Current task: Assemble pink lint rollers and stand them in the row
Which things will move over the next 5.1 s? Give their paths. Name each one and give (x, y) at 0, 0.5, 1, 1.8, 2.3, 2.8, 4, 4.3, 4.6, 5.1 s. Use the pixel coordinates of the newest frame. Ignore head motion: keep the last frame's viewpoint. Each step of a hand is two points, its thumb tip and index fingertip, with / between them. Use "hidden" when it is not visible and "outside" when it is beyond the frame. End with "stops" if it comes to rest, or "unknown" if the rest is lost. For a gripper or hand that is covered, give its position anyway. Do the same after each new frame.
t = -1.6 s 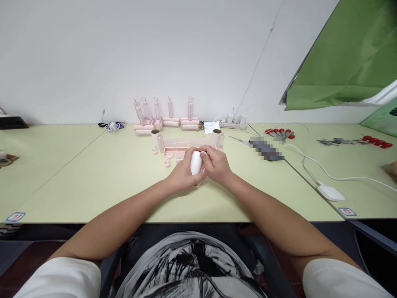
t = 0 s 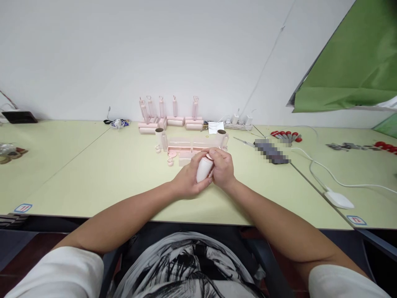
white lint roll: (205, 169) (198, 164) (191, 158) (197, 153) (183, 160) (190, 178) (186, 177) stops
pink roller housing: (211, 171) (205, 168) (199, 159) (205, 154) (190, 163) (190, 187) stops
clear pink handle: hidden hidden hidden hidden hidden (221, 155) (215, 151) (207, 151) (205, 153) (199, 156)
pink heart-loop handle cap: (171, 161) (171, 161) (171, 161) (171, 161) (171, 161) (171, 161) (175, 152) (185, 153) (183, 155) (181, 154)
left hand: (211, 181)/(208, 152) (206, 168)/(199, 146) (196, 153)/(190, 141) (188, 147)/(184, 134) (190, 162)/(192, 146) (192, 186)/(192, 177) (181, 154)/(174, 154) (190, 156)/(188, 152) (190, 158)/(191, 154) (188, 160)/(188, 157)
right hand: (209, 150)/(201, 155) (208, 148)/(202, 146) (197, 153)/(197, 156) (203, 149)/(204, 152) (215, 144)/(213, 145) (223, 140)/(226, 133) (208, 148)/(212, 148) (206, 150)/(207, 148) (204, 153)/(203, 149) (200, 164)/(195, 156)

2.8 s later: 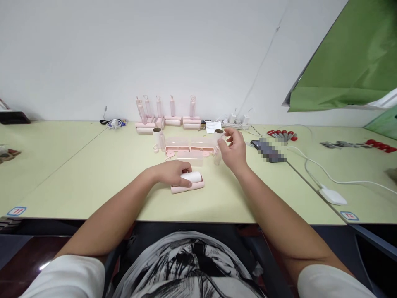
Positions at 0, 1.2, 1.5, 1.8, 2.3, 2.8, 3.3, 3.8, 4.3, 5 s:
white lint roll: (189, 178) (185, 177) (185, 177) (185, 177) (185, 177) (185, 177) (185, 177) (185, 177) (185, 177) (179, 163)
pink roller housing: (188, 186) (186, 185) (186, 185) (186, 185) (186, 185) (186, 185) (186, 185) (186, 185) (186, 185) (184, 170)
clear pink handle: (218, 154) (213, 150) (205, 151) (203, 153) (196, 156) (194, 159) (192, 164) (192, 164) (197, 155) (201, 156)
pink heart-loop handle cap: (167, 159) (172, 151) (182, 153) (180, 154) (179, 154) (182, 156) (185, 164) (185, 163) (185, 154) hidden
left hand: (190, 185)/(190, 177) (179, 154)/(172, 154) (187, 156)/(185, 151) (188, 157)/(189, 154) (186, 160)/(186, 156) (188, 158)/(191, 157) (187, 164)/(176, 170) (188, 165)/(175, 168) (189, 152)/(181, 161) (185, 171)/(188, 164)
right hand: (220, 140)/(223, 132) (205, 147)/(209, 147) (204, 149)/(205, 147) (202, 152)/(201, 148) (197, 163)/(192, 156) (196, 164)/(189, 157) (191, 169)/(190, 162) (189, 169)/(188, 163) (202, 151)/(202, 143) (200, 159)/(195, 155)

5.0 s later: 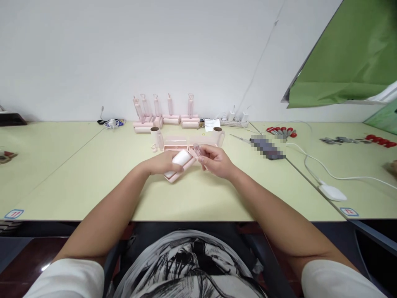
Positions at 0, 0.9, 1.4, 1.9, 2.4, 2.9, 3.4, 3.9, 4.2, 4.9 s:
white lint roll: (178, 162) (172, 152) (174, 152) (176, 154) (179, 154) (182, 149) (190, 141) (186, 144) stops
pink roller housing: (182, 169) (180, 157) (181, 155) (182, 157) (185, 159) (188, 153) (195, 146) stops
clear pink handle: (199, 155) (193, 161) (193, 159) (192, 161) (192, 162) (197, 156) (202, 152) stops
translucent pink roller cover: (188, 161) (188, 161) (188, 161) (188, 161) (188, 161) (188, 161) (188, 161) (186, 160) (175, 136) (183, 138)
left hand: (183, 170)/(187, 163) (181, 155)/(183, 147) (182, 154)/(184, 144) (183, 156)/(186, 146) (186, 157)/(186, 147) (179, 143)/(180, 143) (186, 159)/(184, 156) (182, 160)/(183, 151) (171, 137)/(171, 139) (179, 146)/(178, 139)
right hand: (198, 158)/(194, 154) (190, 167)/(184, 160) (190, 164)/(186, 154) (190, 164)/(188, 163) (190, 165)/(188, 164) (194, 158)/(192, 158) (200, 152)/(199, 151) (198, 155)/(195, 153) stops

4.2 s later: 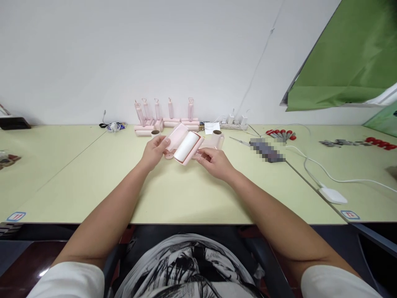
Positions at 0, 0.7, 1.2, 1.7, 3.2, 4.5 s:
pink roller housing: (193, 151) (194, 150) (193, 154) (189, 150) (125, 129) (143, 137)
clear pink handle: (202, 156) (203, 156) (202, 158) (204, 163) (123, 113) (137, 120)
pink heart-loop handle cap: hidden hidden hidden (218, 176) (119, 96) (133, 108)
translucent pink roller cover: (175, 139) (183, 142) (187, 148) (187, 144) (124, 134) (143, 139)
left hand: (171, 140)/(171, 142) (179, 149)/(178, 142) (185, 158)/(186, 146) (181, 157)/(184, 143) (128, 132)/(123, 139) (139, 130)/(129, 127)
right hand: (197, 157)/(195, 155) (197, 157)/(196, 155) (197, 159)/(195, 160) (197, 152)/(194, 159) (190, 165)/(186, 163) (189, 170)/(186, 169)

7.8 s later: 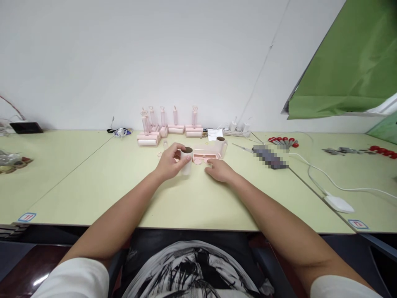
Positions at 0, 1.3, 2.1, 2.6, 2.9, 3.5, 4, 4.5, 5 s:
white lint roll: (187, 161) (203, 158) (200, 161) stops
round pink end cap: hidden hidden (185, 165) (184, 154) (188, 155) (189, 156) stops
left hand: (189, 155)/(183, 151) (190, 170)/(186, 169) (187, 169)/(184, 170) (185, 154)/(180, 158) (189, 157)/(184, 160) (189, 158)/(185, 160) (187, 159)/(184, 151) (187, 162)/(186, 154) (187, 161)/(183, 148)
right hand: (206, 169)/(206, 163) (199, 162)/(200, 160) (197, 166)/(198, 163) (197, 169)/(194, 158) (197, 169)/(195, 157) (196, 170)/(194, 158) (196, 169)/(194, 157) stops

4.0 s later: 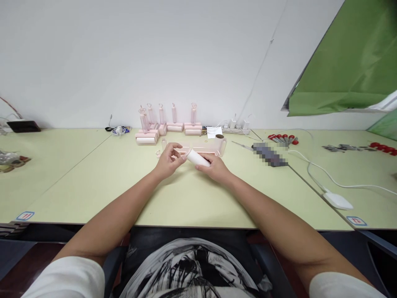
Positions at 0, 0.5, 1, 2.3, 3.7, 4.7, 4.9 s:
white lint roll: (198, 159) (198, 159) (199, 158) (200, 158) (203, 159) stops
round pink end cap: (189, 153) (189, 153) (190, 153) (192, 153) (196, 153) (215, 148) (216, 150)
left hand: (186, 157)/(183, 149) (186, 160)/(184, 152) (185, 160)/(181, 146) (188, 163)/(188, 146) (179, 168)/(180, 164) (184, 171)/(184, 172) (186, 168)/(184, 166)
right hand: (195, 167)/(193, 155) (196, 166)/(194, 155) (196, 164)/(194, 155) (197, 163)/(195, 155) (201, 157)/(199, 151) (205, 153)/(209, 147) (206, 153)/(211, 150)

